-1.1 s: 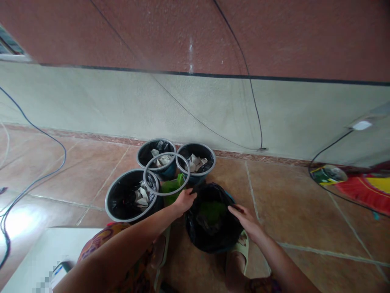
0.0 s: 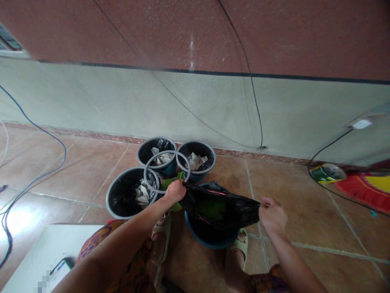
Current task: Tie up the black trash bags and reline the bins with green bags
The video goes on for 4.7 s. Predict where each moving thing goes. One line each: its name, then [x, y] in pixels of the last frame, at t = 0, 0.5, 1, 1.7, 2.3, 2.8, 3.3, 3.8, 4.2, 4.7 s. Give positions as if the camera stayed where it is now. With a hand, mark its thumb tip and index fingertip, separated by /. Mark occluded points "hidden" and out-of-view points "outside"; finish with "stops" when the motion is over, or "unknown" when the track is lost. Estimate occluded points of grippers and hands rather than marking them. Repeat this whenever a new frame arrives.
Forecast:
black trash bag with red drawstring: [219, 208] [220, 210] [213, 209] [213, 217] [212, 217] [212, 213] [217, 217] [215, 221] [214, 212] [214, 225]
left hand: [181, 188]/[184, 185] [190, 189]/[195, 189] unknown
right hand: [264, 204]/[260, 199] [203, 237]/[205, 222] [230, 212]/[225, 211] [220, 205]/[217, 200] [220, 205]/[216, 204] [224, 196]/[222, 198] [246, 202]/[241, 203] [242, 199]/[236, 197] [257, 180]/[252, 183] [213, 194]/[208, 191]

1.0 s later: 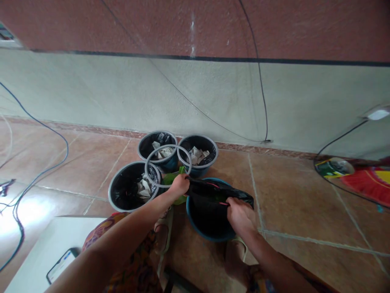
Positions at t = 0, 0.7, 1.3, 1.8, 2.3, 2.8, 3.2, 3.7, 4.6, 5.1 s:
black trash bag with red drawstring: [214, 203] [215, 211] [214, 211] [213, 208] [219, 212] [216, 216] [215, 207] [215, 220] [211, 212] [215, 218]
right hand: [232, 206]/[227, 205] [222, 200]/[219, 195] [221, 200]/[217, 198] [226, 190]/[224, 193] [249, 197]/[244, 199] [245, 194]/[238, 192] [261, 174]/[255, 177] [214, 189]/[210, 186] [222, 186]/[220, 193] [219, 185]/[217, 188]

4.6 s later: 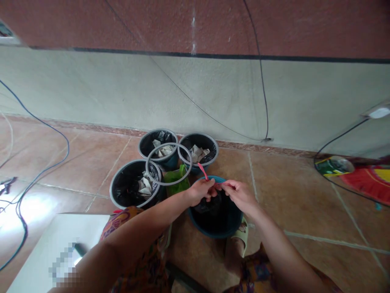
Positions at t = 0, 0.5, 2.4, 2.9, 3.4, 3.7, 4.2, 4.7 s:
left hand: [217, 178]/[220, 190] [216, 200]/[222, 203] [214, 182]/[212, 189] [220, 198]/[219, 201] [216, 190]/[214, 190] [213, 193]/[215, 193] [211, 189]/[218, 190] [215, 188]/[215, 189]
right hand: [222, 184]/[220, 190] [219, 182]/[217, 186] [227, 187]/[224, 191] [218, 186]/[216, 179] [218, 191]/[216, 195] [217, 195]/[215, 198] [217, 190]/[212, 194] [219, 189]/[214, 191]

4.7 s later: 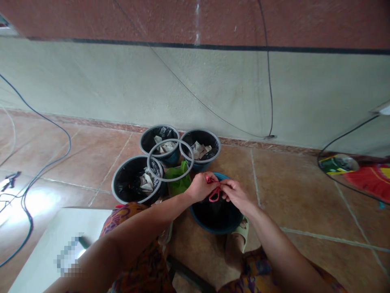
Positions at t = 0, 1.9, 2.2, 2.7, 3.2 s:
black trash bag with red drawstring: [216, 210] [230, 191] [255, 162] [234, 152] [223, 147]
left hand: [217, 185]/[217, 186] [233, 187]/[223, 166] [241, 172]/[229, 150] [202, 165]/[202, 158] [184, 167]/[187, 166]
right hand: [221, 186]/[216, 188] [246, 170]/[241, 165] [261, 130]/[265, 132] unknown

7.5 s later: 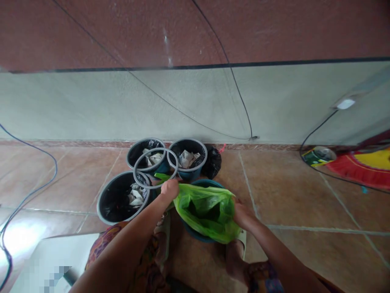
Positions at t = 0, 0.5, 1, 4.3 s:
left hand: [174, 187]/[175, 187] [190, 189]/[193, 181] [190, 184]/[192, 183] [187, 225]/[184, 224]
right hand: [230, 207]/[229, 199] [231, 201]/[230, 193] [229, 190]/[229, 192] [232, 216]/[237, 217]

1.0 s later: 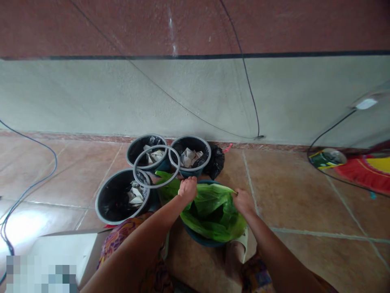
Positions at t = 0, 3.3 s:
left hand: [192, 185]/[194, 184] [188, 227]/[185, 226]
right hand: [233, 193]/[233, 194] [235, 220]/[241, 222]

